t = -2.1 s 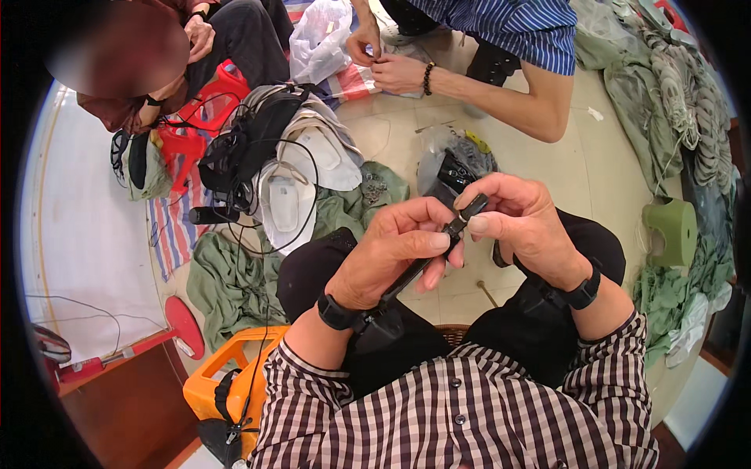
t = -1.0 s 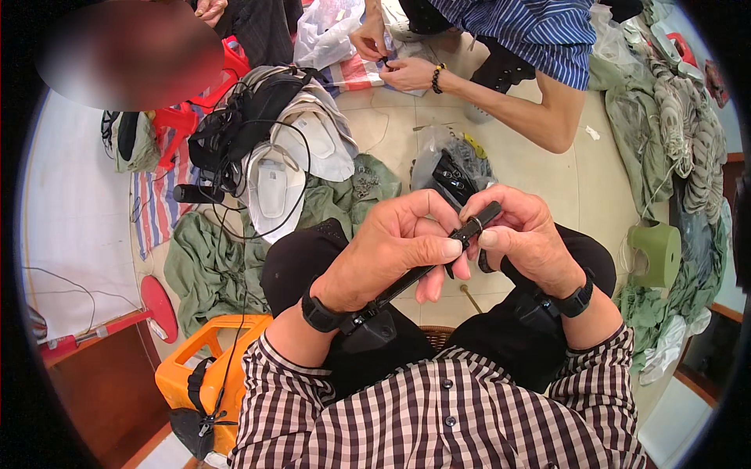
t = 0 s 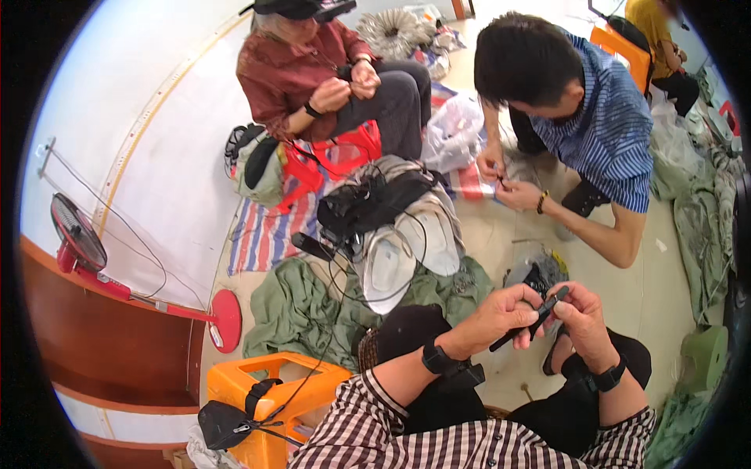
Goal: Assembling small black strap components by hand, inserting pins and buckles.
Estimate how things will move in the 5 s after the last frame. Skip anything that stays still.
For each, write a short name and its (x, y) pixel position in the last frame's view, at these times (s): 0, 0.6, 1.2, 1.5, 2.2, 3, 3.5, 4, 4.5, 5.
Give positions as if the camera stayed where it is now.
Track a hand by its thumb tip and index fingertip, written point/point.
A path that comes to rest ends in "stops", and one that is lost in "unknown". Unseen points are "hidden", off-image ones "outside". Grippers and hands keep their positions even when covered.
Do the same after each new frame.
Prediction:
black strap assembly: (539, 313) (536, 300) (534, 305) (537, 307) (416, 207) (391, 194) (389, 198) (389, 198) (382, 195) (384, 193)
small metal buckle: (552, 300) (545, 292) (543, 297) (547, 300) (420, 195) (395, 190) (393, 194) stops
left hand: (536, 311)/(541, 308) (537, 297)/(539, 301) (536, 299)/(537, 303) (541, 303)/(540, 308) (412, 197)/(419, 195) (390, 191)/(392, 193) (388, 198)/(385, 192) (387, 200)/(384, 195) (381, 199)/(378, 191) (379, 204)/(380, 193)
right hand: (556, 305)/(552, 296) (553, 295)/(548, 288) (549, 303)/(544, 294) (553, 307)/(546, 299) (430, 193)/(423, 194) (401, 188)/(395, 184) (397, 195)/(393, 190) (401, 190)/(393, 190) stops

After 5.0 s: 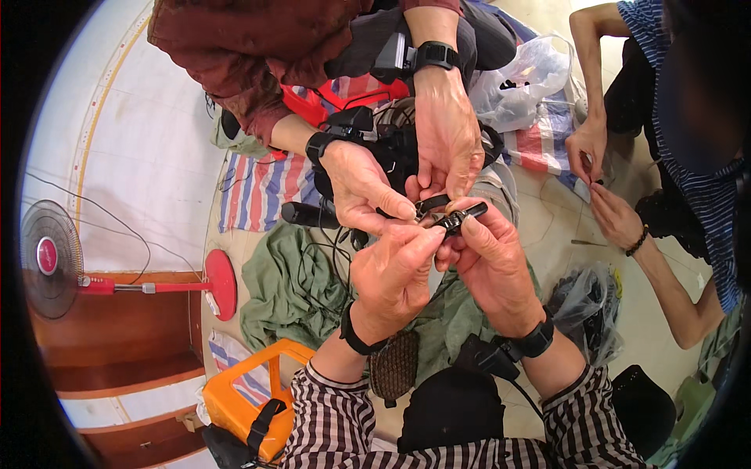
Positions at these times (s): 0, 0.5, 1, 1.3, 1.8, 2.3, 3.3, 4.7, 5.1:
black strap assembly: (445, 224) (436, 225) (437, 226) (437, 231) (441, 235) (440, 237) (442, 237) (452, 252) (453, 252)
small metal buckle: (454, 219) (450, 218) (450, 221) (450, 226) (452, 230) (453, 232) (454, 232) (468, 245) (468, 247)
left hand: (431, 243)/(439, 229) (424, 246)/(440, 227) (426, 247)/(438, 228) (427, 254)/(440, 236) (436, 260)/(449, 242) (429, 261)/(450, 240) (428, 260)/(449, 236) (436, 276)/(458, 255) (434, 274)/(463, 256)
right hand: (471, 216)/(453, 206) (470, 216)/(444, 205) (468, 220)/(445, 209) (469, 223)/(447, 214) (472, 230)/(448, 216) (471, 233)/(449, 223) (470, 234)/(446, 223) (475, 254)/(463, 229) (475, 256)/(463, 230)

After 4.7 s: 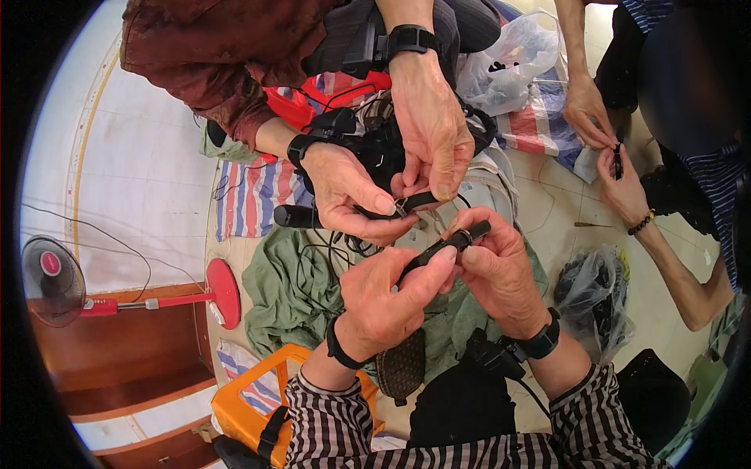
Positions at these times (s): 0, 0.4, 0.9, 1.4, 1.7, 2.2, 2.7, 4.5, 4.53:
black strap assembly: (446, 246) (447, 246) (450, 267) (478, 376) (510, 425) outside (601, 352) (466, 245) (463, 247)
small metal buckle: (462, 238) (463, 239) (464, 258) (498, 364) (532, 416) outside hidden hidden hidden
left hand: (431, 273)/(451, 249) (429, 271)/(457, 250) (433, 286)/(432, 270) (466, 396)/(465, 373) (497, 436)/(503, 412) outside/(598, 463) (597, 348)/(595, 337) (457, 238)/(461, 225) (457, 244)/(460, 229)
right hand: (471, 247)/(456, 220) (471, 249)/(457, 221) (468, 272)/(456, 241) (495, 380)/(498, 348) (536, 430)/(540, 402) outside (616, 353)/(608, 340) (489, 207)/(475, 196) (489, 214)/(475, 203)

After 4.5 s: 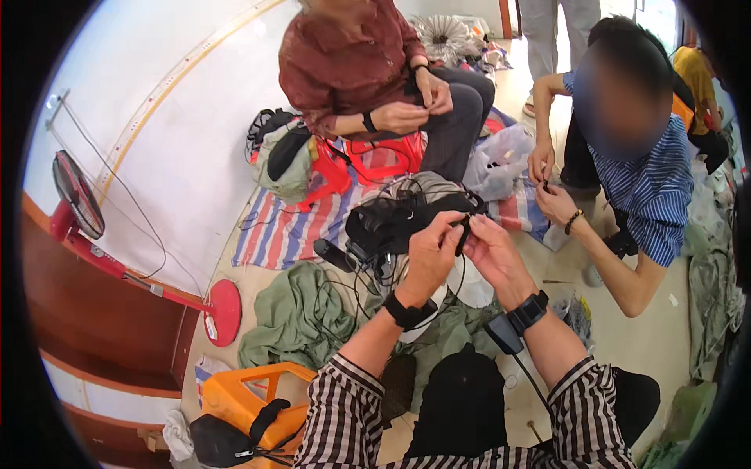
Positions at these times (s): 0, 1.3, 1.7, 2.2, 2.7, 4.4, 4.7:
black strap assembly: (462, 232) (630, 363) (628, 352) (624, 358) (601, 367) (597, 403) (600, 400)
small metal buckle: hidden (629, 363) (633, 344) (630, 350) (604, 369) (603, 404) (594, 398)
left hand: (460, 227)/(461, 220) (622, 370)/(624, 356) (612, 359)/(610, 362) (615, 371)/(618, 370) (598, 360)/(594, 367) (599, 396)/(588, 408) (595, 393)/(588, 404)
right hand: (476, 214)/(469, 211) (634, 371)/(630, 359) (645, 347)/(642, 337) (631, 361)/(631, 348) (603, 377)/(610, 363) (594, 411)/(602, 395) (592, 410)/(599, 390)

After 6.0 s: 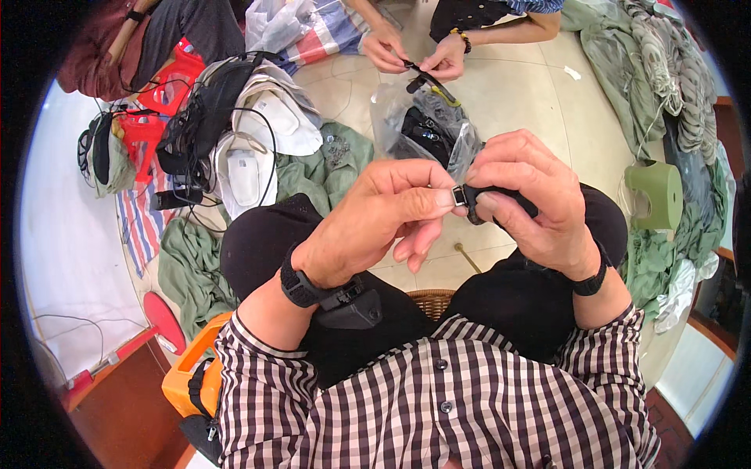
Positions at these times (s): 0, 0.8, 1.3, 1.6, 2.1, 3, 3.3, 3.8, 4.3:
black strap assembly: (472, 197) (462, 196) (463, 195) (461, 196) (461, 189) (461, 190) (460, 194) (396, 162) (413, 163)
small metal buckle: (459, 196) (466, 193) (470, 191) (469, 192) (469, 187) (469, 182) (499, 156) (501, 157) (461, 178)
left hand: (450, 192)/(454, 211) (452, 183)/(450, 204) (449, 184)/(450, 211) (448, 186)/(450, 213) (453, 192)/(447, 214) (458, 205)/(451, 200) (459, 211)/(449, 207) (429, 167)/(431, 172) (445, 175)/(446, 179)
right hand: (484, 197)/(481, 173) (477, 196)/(463, 165) (478, 201)/(467, 172) (479, 200)/(465, 173) (471, 204)/(467, 170) (485, 188)/(478, 162) (523, 155)/(500, 133) (517, 165)/(502, 137) (476, 186)/(464, 163)

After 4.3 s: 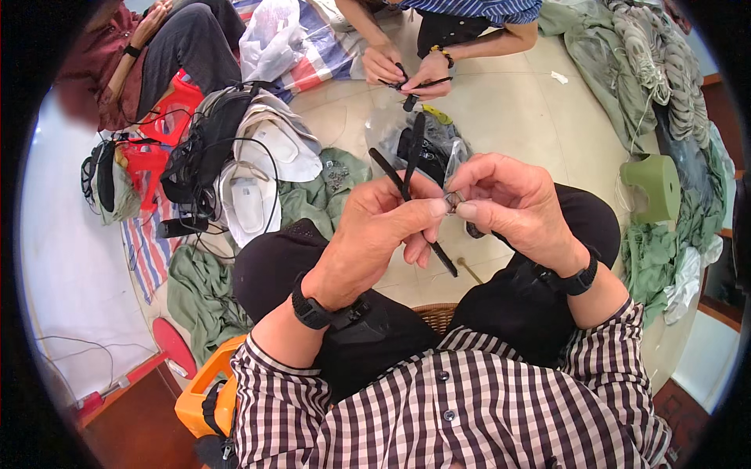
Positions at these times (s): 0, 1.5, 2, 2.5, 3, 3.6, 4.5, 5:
black strap assembly: (407, 191) (365, 135) (365, 145) (365, 156) (294, 132) (322, 135) (348, 138) (331, 167)
small metal buckle: (452, 202) hidden (404, 169) (490, 122) (480, 135) (559, 245) (596, 325) hidden
left hand: (436, 200)/(438, 203) (390, 160)/(389, 162) (390, 168)/(387, 180) (390, 158)/(397, 150) (311, 129)/(322, 113) (300, 145)/(312, 127) (364, 145)/(366, 147) (339, 157)/(342, 159)
right hand: (466, 209)/(453, 188) (420, 162)/(415, 158) (421, 178)/(418, 169) (496, 116)/(490, 121) (486, 135)/(479, 131) (537, 119)/(524, 115) (596, 328)/(594, 325) (560, 376)/(558, 374)

